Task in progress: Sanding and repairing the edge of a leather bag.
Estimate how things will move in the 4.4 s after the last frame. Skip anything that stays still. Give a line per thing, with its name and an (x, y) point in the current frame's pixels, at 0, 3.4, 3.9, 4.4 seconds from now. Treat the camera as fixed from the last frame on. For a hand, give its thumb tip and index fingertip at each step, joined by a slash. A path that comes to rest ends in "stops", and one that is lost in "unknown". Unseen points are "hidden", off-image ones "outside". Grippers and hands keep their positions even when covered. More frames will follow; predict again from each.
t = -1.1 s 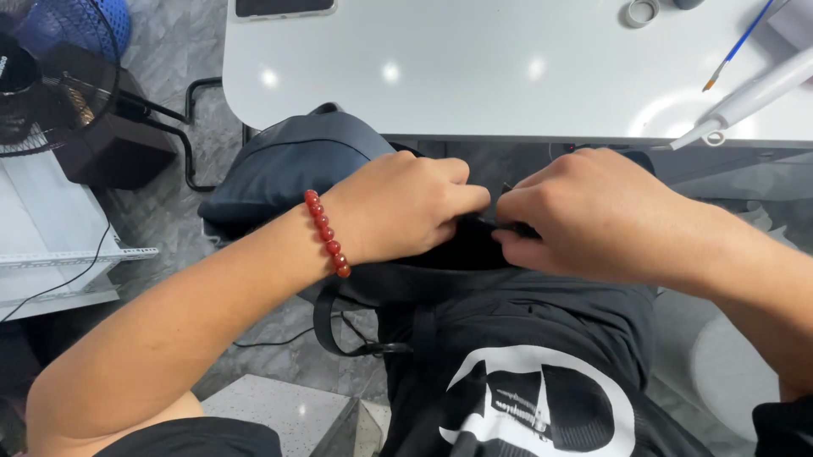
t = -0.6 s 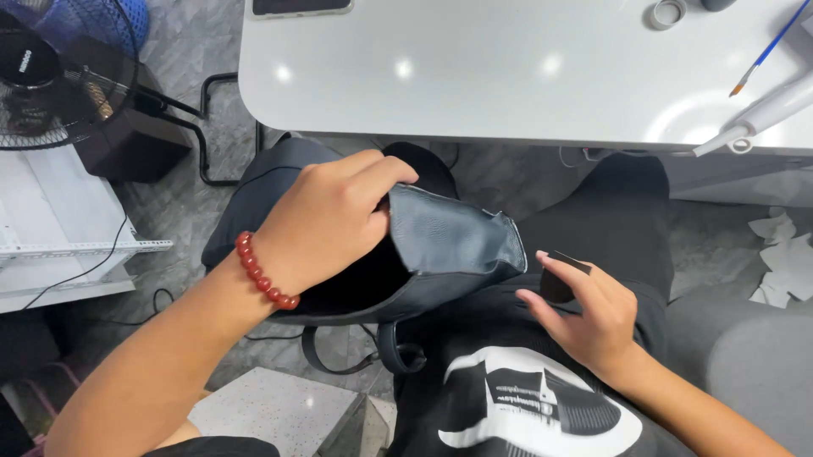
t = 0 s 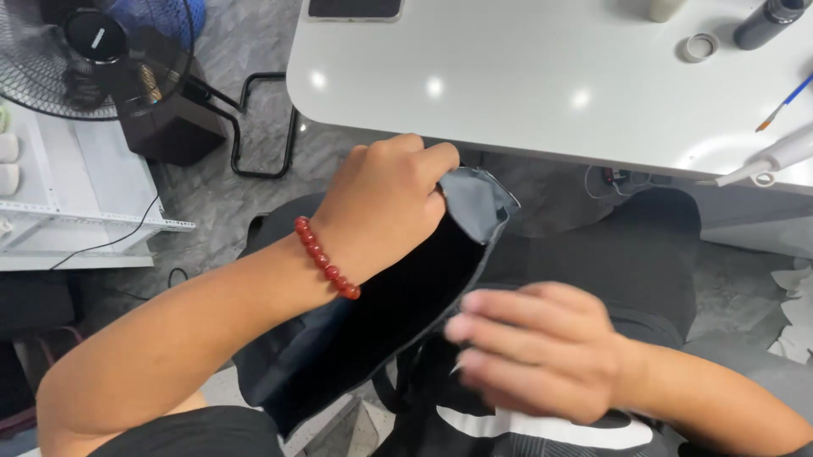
dark blue leather bag: (368, 305) (369, 237) (384, 233) (387, 206)
yellow-backed dark sandpaper piece: hidden (484, 212) (484, 216) (520, 210)
right hand: (480, 328)/(483, 308) (491, 240)/(473, 224) (492, 247)/(469, 229) (533, 210)/(526, 188)

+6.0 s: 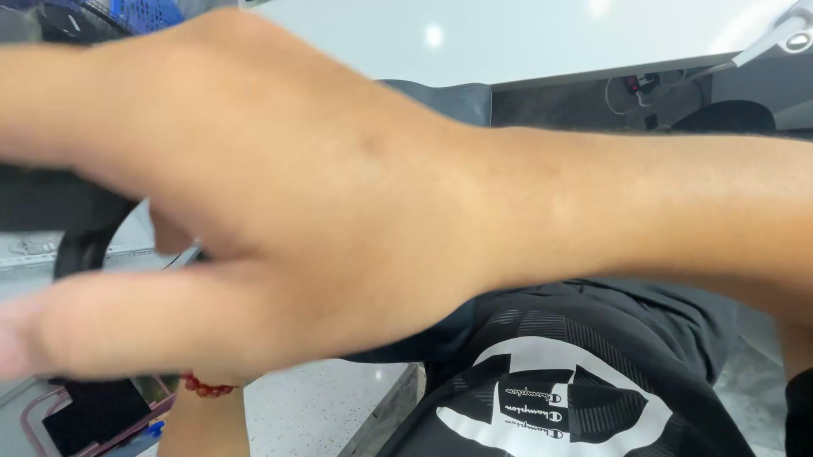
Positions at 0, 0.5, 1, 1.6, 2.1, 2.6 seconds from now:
dark blue leather bag: (406, 108) (380, 71) (305, 242) (348, 190) (358, 185) (389, 247)
yellow-backed dark sandpaper piece: (57, 197) (20, 208) (197, 2) (443, 24) outside outside
right hand: (196, 168)/(216, 111) (36, 290)/outside (276, 82)/outside (503, 46)/outside (460, 26)/outside (561, 63)/outside

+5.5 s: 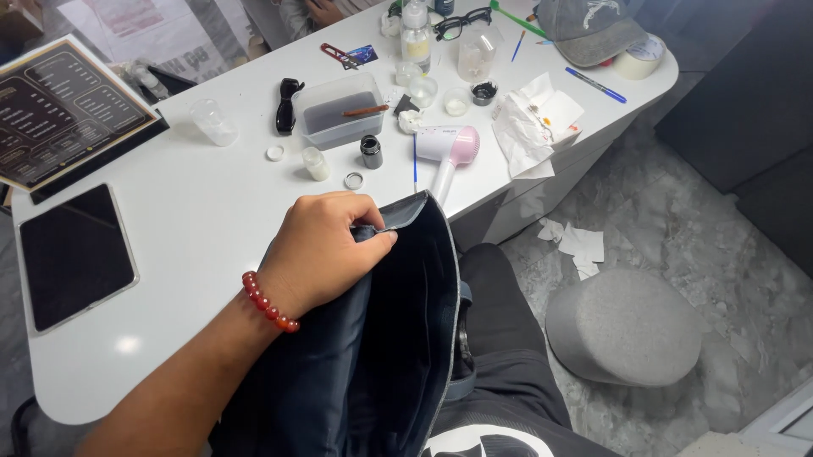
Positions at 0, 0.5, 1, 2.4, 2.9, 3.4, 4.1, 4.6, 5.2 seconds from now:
dark blue leather bag: (362, 349) (357, 363) (405, 361) (553, 252) (548, 248) (582, 203) (580, 173) (584, 172) (593, 166)
yellow-backed dark sandpaper piece: hidden hidden hidden hidden (782, 237) (764, 156) (675, 139) (667, 129) (673, 132)
left hand: (390, 236)/(375, 229) (404, 238)/(389, 231) (461, 242)/(447, 231) (659, 130)/(654, 124) (645, 146)/(643, 142) (653, 125)/(659, 124) (638, 137)/(642, 133) stops

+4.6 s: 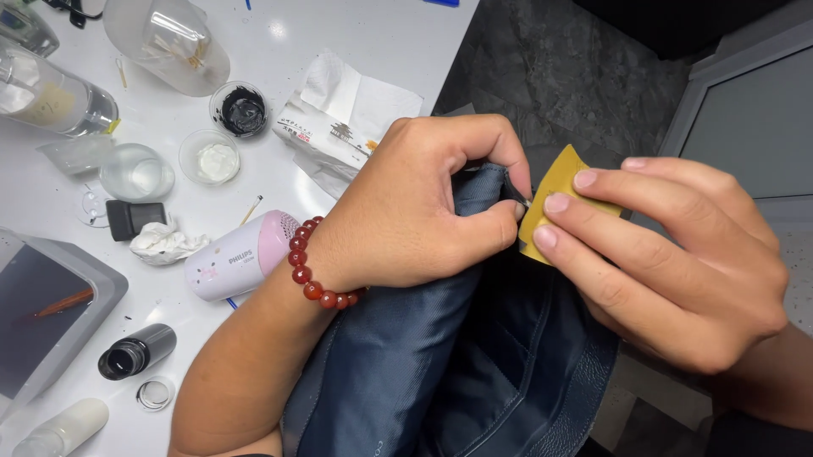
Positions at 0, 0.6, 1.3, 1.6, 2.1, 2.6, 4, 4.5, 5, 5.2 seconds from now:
dark blue leather bag: (457, 343) (468, 338) (467, 368) (476, 362) (499, 358) (493, 409) outside outside outside outside
yellow-backed dark sandpaper piece: (559, 206) (571, 209) (574, 221) (567, 206) (599, 220) (602, 242) (544, 294) (553, 278) (534, 303) (578, 256)
left hand: (511, 213)/(513, 195) (516, 213)/(516, 204) (512, 225)/(517, 208) (510, 221)/(506, 188) (515, 219)/(512, 191) (527, 234)/(523, 208) (506, 320)/(501, 296) (511, 330)/(503, 309) (501, 337)/(491, 320) (498, 345)/(493, 323)
right hand: (548, 239)/(544, 218) (551, 258)/(554, 227) (556, 259)/(554, 242) (556, 253)/(555, 230) (575, 252)/(578, 231) (583, 268)/(588, 255) (557, 345)/(531, 323) (569, 341)/(530, 328) (568, 357)/(522, 339) (589, 293)/(565, 295)

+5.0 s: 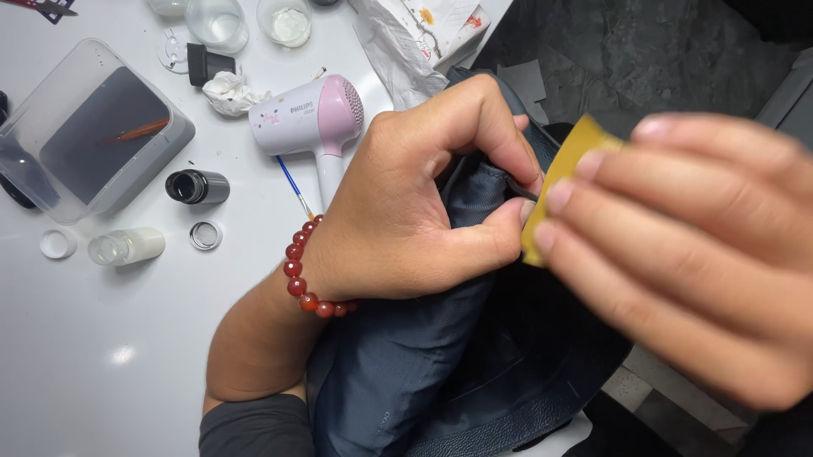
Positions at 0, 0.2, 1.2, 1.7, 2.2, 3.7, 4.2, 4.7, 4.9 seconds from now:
dark blue leather bag: (464, 343) (473, 333) (464, 346) (426, 352) (413, 369) (412, 374) (413, 375) (416, 375) (421, 373)
yellow-backed dark sandpaper piece: (565, 184) (621, 143) (595, 219) (611, 190) (585, 196) (588, 231) (590, 242) (593, 250) (597, 258)
left hand: (525, 210)/(519, 187) (520, 216)/(521, 188) (507, 186)/(511, 158) (498, 190)/(493, 167) (506, 207)/(505, 177) (524, 213)/(522, 187) (520, 218)/(513, 192) (526, 216)/(524, 190) (521, 220)/(517, 194)
right hand: (587, 247)/(546, 214) (622, 192)/(599, 178) (562, 241)/(589, 210) (578, 221)/(596, 171) (560, 229)/(555, 195) (576, 224)/(572, 197) (570, 234)/(566, 203) (569, 233)/(570, 210) (568, 240)/(574, 217)

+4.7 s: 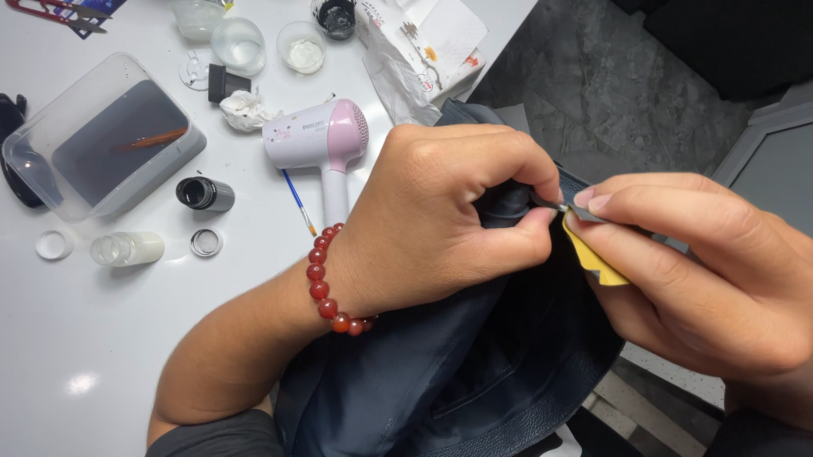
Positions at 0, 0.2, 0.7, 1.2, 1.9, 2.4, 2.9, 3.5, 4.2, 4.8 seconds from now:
dark blue leather bag: (451, 349) (455, 348) (468, 344) (462, 350) (471, 345) (491, 332) (480, 346) (473, 346) (483, 341) (475, 349)
yellow-backed dark sandpaper piece: (597, 244) (601, 251) (593, 260) (570, 240) (605, 233) (686, 187) (607, 252) (632, 238) (690, 202) (587, 248)
left hand: (544, 213)/(543, 192) (540, 217)/(537, 195) (538, 211)/(537, 190) (546, 217)/(535, 189) (540, 210)/(531, 192) (523, 225)/(519, 204) (519, 232)/(515, 203) (513, 222)/(508, 200) (514, 229)/(513, 212) (516, 227)/(513, 205)
right hand: (576, 232)/(579, 210) (575, 239)/(582, 216) (588, 252)/(593, 232) (578, 255)/(585, 225) (600, 243)/(617, 228) (681, 200)/(693, 174) (591, 272)/(613, 247) (619, 249)/(646, 228) (671, 215)/(695, 203) (582, 263)/(603, 240)

